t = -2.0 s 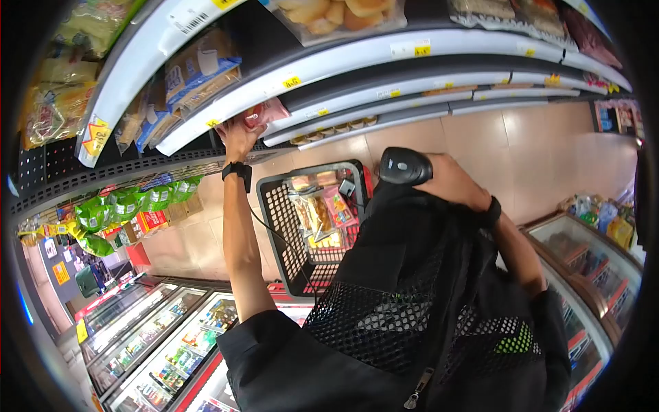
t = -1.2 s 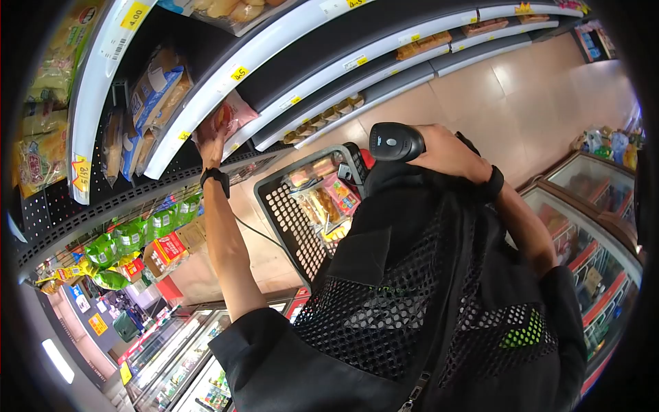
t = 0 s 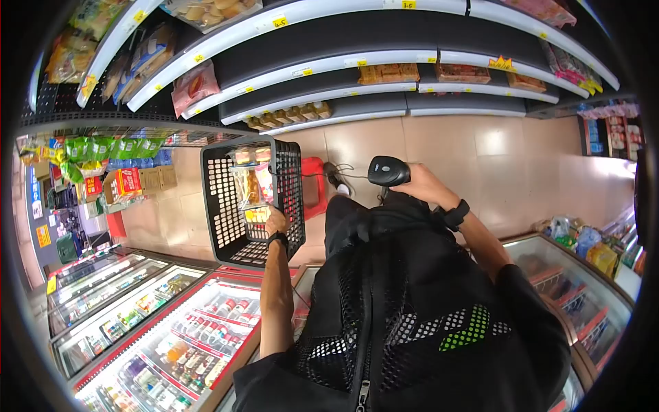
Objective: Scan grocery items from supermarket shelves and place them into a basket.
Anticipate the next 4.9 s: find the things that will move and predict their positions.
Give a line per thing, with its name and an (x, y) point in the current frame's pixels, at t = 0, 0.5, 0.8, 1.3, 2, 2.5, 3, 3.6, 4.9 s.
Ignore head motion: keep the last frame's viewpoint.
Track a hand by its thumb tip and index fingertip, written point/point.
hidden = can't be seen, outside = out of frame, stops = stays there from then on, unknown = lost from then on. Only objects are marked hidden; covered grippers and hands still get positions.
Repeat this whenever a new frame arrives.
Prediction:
black handheld barcode scanner: (388, 171) (398, 171) (406, 174) (406, 173) (396, 181) (374, 175) (377, 161) (422, 157) (405, 167)
dark plastic shopping basket: (252, 201) (251, 207) (251, 207) (255, 203) (263, 205) (268, 209) (270, 207) (280, 209) (289, 209)
left hand: (288, 213)/(266, 203) (289, 213)/(265, 209) (284, 218)/(265, 212) (289, 215)/(273, 210) (293, 222)/(285, 215) (312, 211)/(301, 213) (303, 210)/(294, 202) (308, 218)/(301, 213) (324, 232)/(316, 223)
right hand: (394, 188)/(391, 173) (404, 188)/(399, 171) (409, 192)/(406, 176) (410, 190)/(406, 174) (402, 197)/(397, 180) (381, 191)/(377, 174) (387, 177)/(379, 160) (431, 173)/(422, 156) (414, 181)/(406, 166)

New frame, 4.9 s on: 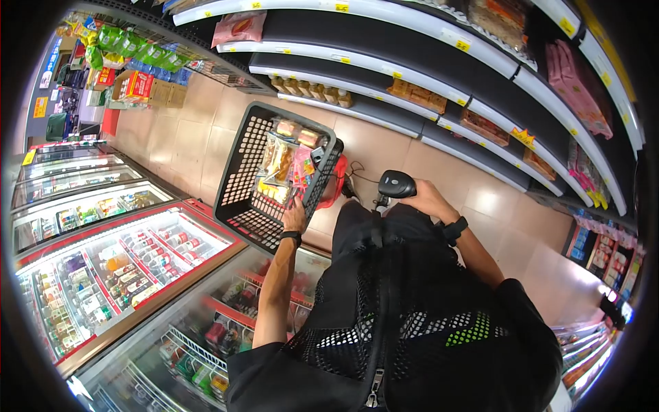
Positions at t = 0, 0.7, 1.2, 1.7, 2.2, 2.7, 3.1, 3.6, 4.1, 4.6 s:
black handheld barcode scanner: (396, 185) (355, 175) (367, 183) (388, 184) (393, 176) (404, 187) (392, 191) (369, 159) (315, 147) (377, 151)
white and blue bread packet: (280, 160) (280, 160) (280, 160) (280, 160) (280, 160) (275, 150) (275, 147) (264, 168) (265, 135) (353, 112)
left hand: (300, 210)/(296, 198) (306, 208)/(302, 193) (304, 211)/(301, 195) (307, 208)/(304, 198) (290, 176)/(278, 164) (300, 172)/(286, 153) (296, 175)/(278, 150) (272, 185)/(264, 166) (265, 155)/(286, 150) (329, 132)/(343, 128)
right hand: (399, 201)/(398, 185) (359, 191)/(358, 176) (371, 199)/(369, 182) (393, 201)/(389, 182) (396, 193)/(397, 174) (400, 201)/(408, 190) (389, 207)/(396, 190) (368, 177)/(374, 157) (313, 167)/(314, 143) (380, 171)/(379, 147)

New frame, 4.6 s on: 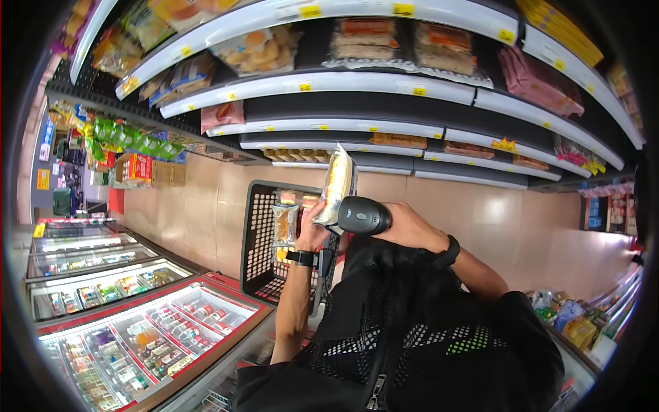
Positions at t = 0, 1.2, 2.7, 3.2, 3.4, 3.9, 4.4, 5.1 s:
black handheld barcode scanner: (364, 216) (405, 182) (370, 200) (356, 210) (320, 218) (304, 213) (355, 208) (394, 211)
white and blue bread packet: (337, 186) (280, 117) (275, 107) stops
white and blue bread packet: (285, 224) (285, 224) (285, 221) (278, 222) (279, 221) (300, 179) (345, 124) (302, 114)
left hand: (323, 202)/(335, 195) (290, 114)/(285, 99) (293, 236)/(275, 225) (281, 229)/(278, 230) (270, 223)/(281, 222) (291, 180)/(305, 182) (332, 132)/(338, 107) (287, 81)/(288, 68)
right hand: (369, 233)/(365, 212) (402, 200)/(405, 185) (370, 213)/(372, 197) (359, 223)/(360, 204) (329, 232)/(324, 206) (312, 225)/(309, 206) (357, 224)/(358, 203) (392, 227)/(401, 211)

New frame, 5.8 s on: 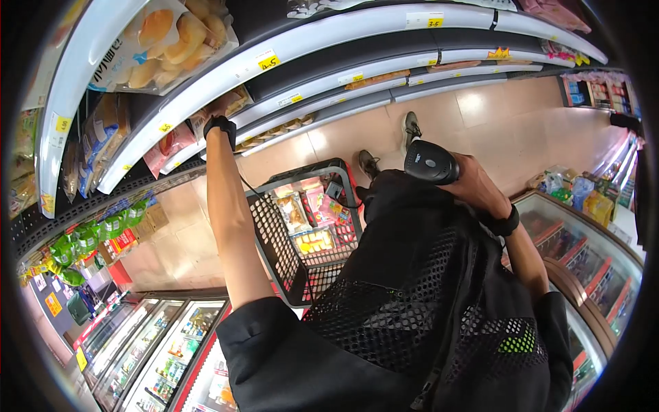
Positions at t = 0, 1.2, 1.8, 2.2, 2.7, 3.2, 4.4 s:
black handheld barcode scanner: (430, 163) (401, 175) (370, 194) (337, 238) (347, 193) (375, 194) (378, 193)
white and blue bread packet: (224, 106) hidden hidden (212, 114) (212, 114) (212, 114) hidden
white and blue bread packet: (293, 212) (287, 205) (296, 229) (300, 215) (300, 203) (221, 149) (219, 103)
left hand: (233, 77)/(223, 69) (302, 211)/(277, 210) (296, 229)/(282, 233) (279, 224)/(296, 209) (271, 201)/(287, 188) (212, 143)/(197, 148) (221, 85)/(189, 112)
right hand: (438, 182)/(435, 156) (413, 191)/(403, 175) (384, 205)/(368, 185) (356, 242)/(331, 224) (367, 209)/(347, 186) (395, 217)/(373, 193) (386, 210)/(378, 192)

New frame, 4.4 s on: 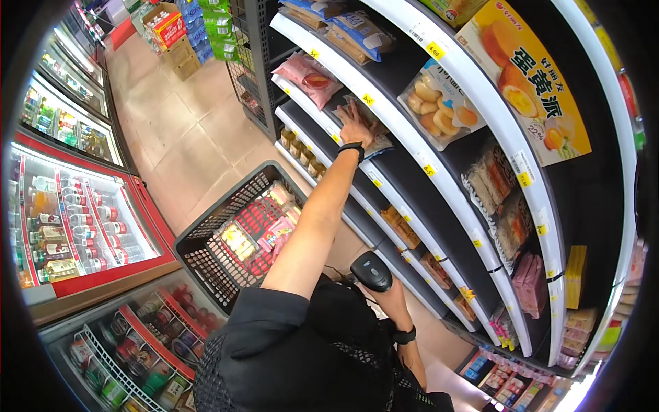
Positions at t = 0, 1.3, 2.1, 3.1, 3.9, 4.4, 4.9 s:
black handheld barcode scanner: (371, 272) (385, 273) (390, 274) (381, 263) (376, 270) (386, 280) (354, 322)
bag of small round buns: (440, 104) (440, 104) (440, 104) (440, 104) (437, 116) (364, 154) (307, 260)
left hand: (378, 125)/(349, 100) (394, 137)/(393, 119) (377, 139)/(380, 128) (343, 103)/(333, 90) (429, 80)/(433, 74) (336, 87)/(335, 108) (272, 228)/(277, 233)
right hand: (364, 284)/(370, 272) (376, 286)/(382, 276) (380, 289)/(386, 278) (372, 276)/(378, 261) (371, 283)/(376, 268) (381, 293)/(385, 275) (355, 339)/(364, 312)

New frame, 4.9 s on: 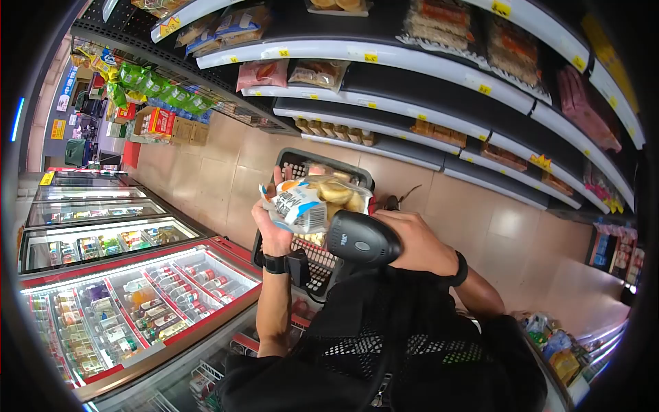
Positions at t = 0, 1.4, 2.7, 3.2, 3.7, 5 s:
black handheld barcode scanner: (362, 238) (424, 265) (461, 220) (442, 202) (414, 205) (435, 262)
bag of small round buns: (338, 6) (338, 6) (349, 5) (315, 22) (304, 119) (319, 262)
left hand: (268, 193)/(268, 193) (286, 180)/(286, 177) (361, 7)/outside (293, 40)/(290, 34) (293, 135)/(262, 136) (294, 235)/(281, 228)
right hand: (376, 257)/(366, 222) (424, 281)/(425, 263) (453, 236)/(462, 218) (437, 219)/(443, 198) (414, 228)/(413, 197) (434, 279)/(436, 265)

